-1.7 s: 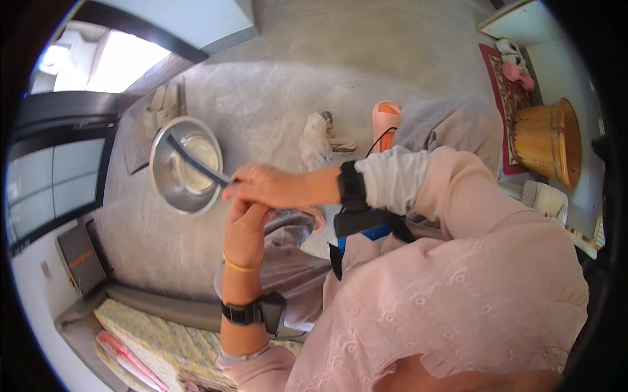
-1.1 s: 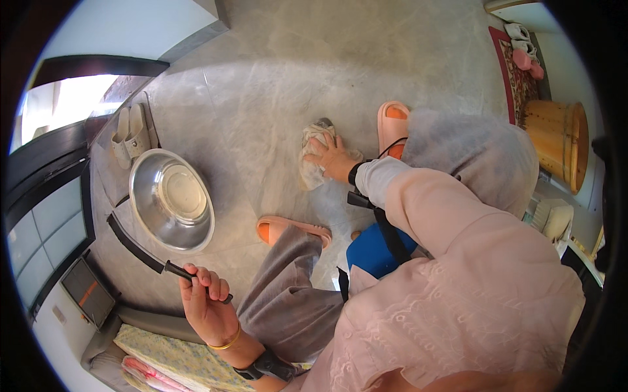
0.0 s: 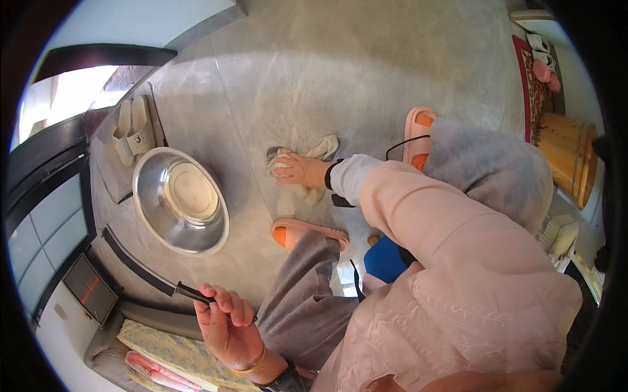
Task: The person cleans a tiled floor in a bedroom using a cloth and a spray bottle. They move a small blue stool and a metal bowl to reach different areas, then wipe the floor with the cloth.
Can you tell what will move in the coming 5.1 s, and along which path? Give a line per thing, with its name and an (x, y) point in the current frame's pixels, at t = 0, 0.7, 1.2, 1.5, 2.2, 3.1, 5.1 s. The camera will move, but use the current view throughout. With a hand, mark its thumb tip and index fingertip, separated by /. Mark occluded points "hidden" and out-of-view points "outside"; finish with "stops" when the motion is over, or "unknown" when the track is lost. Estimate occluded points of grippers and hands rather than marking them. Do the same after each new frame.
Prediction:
black crevice brush: (160, 282) (157, 268) (144, 266) (145, 252) (146, 274) (153, 292) (142, 264)
beige cleaning cloth: (300, 165) (426, 71) (265, 113) (292, 153) (236, 61) (357, 163) hidden
left hand: (210, 301)/(207, 292) (209, 292)/(205, 282) (189, 287)/(186, 276) (187, 272)/(186, 261) (184, 289)/(181, 280) (197, 303)/(194, 292) (168, 246)/(165, 244)
right hand: (297, 179)/(275, 173) (414, 63)/(440, 66) (274, 139)/(251, 119) (305, 161)/(285, 158) (243, 76)/(232, 50) (368, 172)/(345, 167) unknown

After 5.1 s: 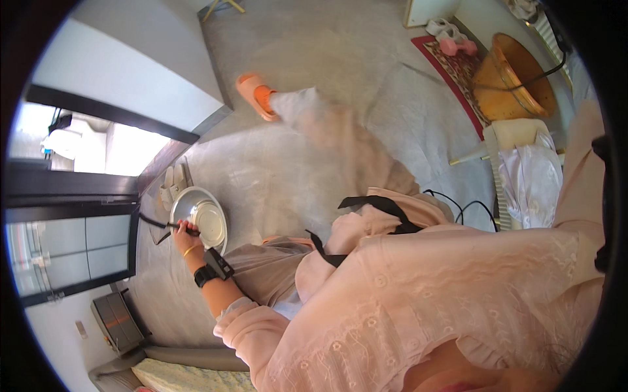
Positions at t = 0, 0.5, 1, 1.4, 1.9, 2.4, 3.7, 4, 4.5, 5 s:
black crevice brush: (165, 225) (162, 257) (172, 300) (173, 296) (174, 292) (176, 315) (178, 290) (179, 301) (184, 305) (185, 308)
beige cleaning cloth: hidden (430, 49) (388, 121) (338, 125) (292, 198) (295, 186) (329, 176) (289, 219) (264, 188) (263, 204)
left hand: (182, 219)/(181, 218) (177, 256)/(177, 255) (185, 300)/(185, 299) (187, 297)/(186, 295) (189, 294)/(188, 292) (194, 309)/(193, 307) (198, 290)/(196, 286) (198, 298)/(196, 294) (202, 299)/(199, 295) (202, 304)/(200, 301)

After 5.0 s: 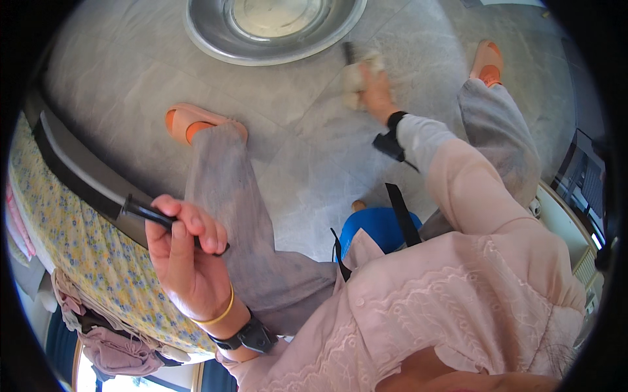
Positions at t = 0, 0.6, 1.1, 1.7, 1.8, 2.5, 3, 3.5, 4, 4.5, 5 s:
black crevice brush: (110, 201) (99, 237) (103, 234) (106, 239) (102, 242) (126, 128) (143, 102) (119, 148) (109, 183) (108, 195) (111, 176)
beige cleaning cloth: (362, 76) (309, 105) (365, 154) (242, 89) (250, 88) (443, 90) (357, 83) (348, 82) (375, 97) (248, 112) (256, 113)
stainless steel bowl: (276, 17) (276, 17) (276, 17) (276, 17) (276, 17) (276, 17) (276, 17) (276, 17) (276, 17) (276, 17) outside
left hand: (175, 221)/(171, 204) (152, 247)/(146, 230) (152, 246)/(146, 229) (149, 250)/(144, 236) (147, 252)/(141, 238) (190, 164)/(189, 146) (217, 152)/(212, 132) (192, 178)/(189, 158) (175, 207)/(171, 187) (165, 215)/(162, 198) (175, 196)/(172, 181)
right hand: (359, 92)/(359, 68) (317, 114)/(316, 85) (357, 166)/(379, 148) (247, 89)/(251, 67) (257, 87)/(255, 68) (436, 94)/(457, 83) (353, 93)/(349, 76) (357, 88)/(352, 69) (372, 113)/(378, 92) (255, 123)/(258, 94) (322, 29)/(314, 32)

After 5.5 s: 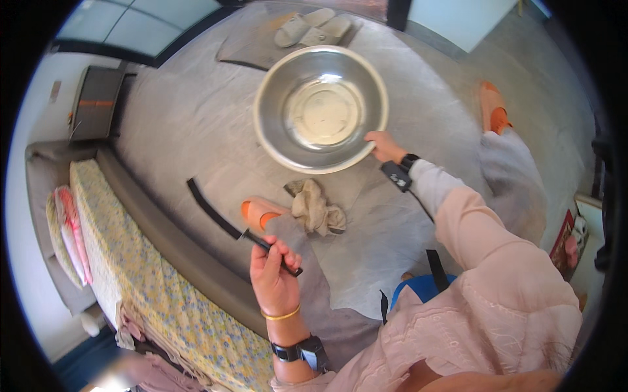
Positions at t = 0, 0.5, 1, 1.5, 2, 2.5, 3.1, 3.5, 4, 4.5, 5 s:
black crevice brush: (232, 228) (244, 212) (257, 198) (252, 199) (211, 249) (200, 374) outside outside (214, 374) (221, 371) (221, 370)
beige cleaning cloth: (315, 207) (315, 207) (315, 207) (315, 207) (315, 207) (315, 207) (315, 207) (314, 214) (320, 198) (370, 227) (283, 190)
stainless steel bowl: (321, 109) (382, 101) (426, 93) (432, 82) (429, 75) stops
left hand: (274, 247)/(271, 239) (284, 229)/(283, 223) (296, 217)/(295, 210) (291, 219)/(291, 212) (255, 252)/(253, 245) (226, 368)/(231, 365) (224, 387)/(239, 384) (226, 383)/(235, 380) (231, 373)/(234, 377) (235, 372)/(235, 373) (236, 373)/(229, 364)
right hand: (366, 136)/(364, 138) (429, 133)/(428, 133) (457, 134)/(457, 133) (464, 125)/(460, 122) (431, 217)/(424, 204) (434, 229)/(423, 208) (358, 221)/(344, 204) (327, 214)/(300, 203) (326, 199)/(311, 196) (379, 230)/(361, 232) (286, 189)/(267, 191)

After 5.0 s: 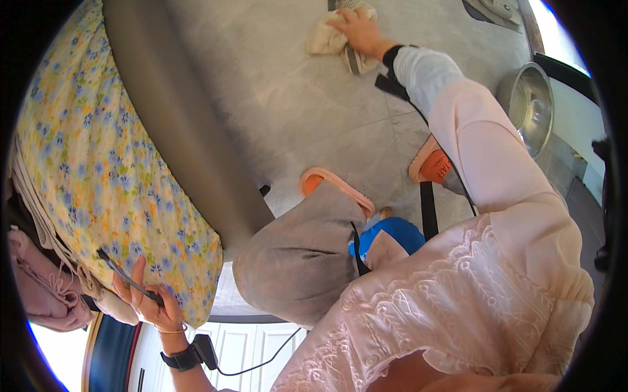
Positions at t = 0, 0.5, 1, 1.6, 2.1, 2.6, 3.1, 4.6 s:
black crevice brush: (128, 278) (124, 268) (127, 269) (134, 290) (124, 263) (117, 265) (131, 269) (142, 273)
beige cleaning cloth: (339, 33) (386, 131) (317, 132) (273, 141) (360, 132) (397, 155) (368, 69) (336, 14)
left hand: (155, 285)/(144, 265) (155, 281)/(152, 284) (158, 283)/(155, 290) (159, 287)/(160, 300) (156, 281)/(154, 282) (153, 281)/(153, 282) (154, 281)/(152, 289) (163, 286)/(146, 266)
right hand: (348, 35)/(328, 19) (397, 130)/(378, 122) (319, 134)/(307, 128) (265, 155)/(256, 145) (366, 128)/(356, 120) (407, 169)/(399, 149) (376, 80)/(364, 61) (349, 20)/(324, 12)

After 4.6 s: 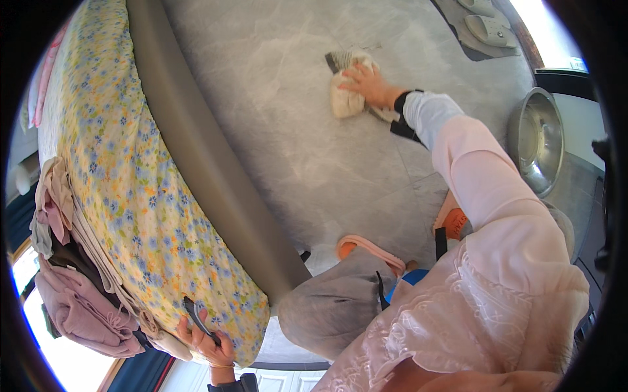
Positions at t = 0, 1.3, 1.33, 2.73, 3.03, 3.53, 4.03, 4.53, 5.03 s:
black crevice brush: (199, 321) (202, 324) (202, 324) (191, 319) (190, 316) (192, 312) (194, 316) (187, 307) (183, 304)
beige cleaning cloth: (353, 86) (315, 91) (318, 84) (368, 109) (391, 62) (424, 157) (398, 64) (481, 151) (463, 90)
left hand: (217, 333)/(203, 316) (218, 333)/(207, 322) (218, 333)/(207, 322) (211, 330)/(207, 327) (211, 330)/(208, 331) (211, 327)/(207, 324) (208, 328)/(205, 329) (203, 323)/(196, 314) (208, 323)/(200, 320)
right hand: (365, 91)/(343, 86) (325, 100)/(303, 97) (328, 90)/(306, 86) (374, 111)/(362, 92) (395, 49)/(391, 39) (411, 177)/(422, 148) (401, 64)/(399, 47) (484, 148)/(497, 147) (454, 90)/(472, 79)

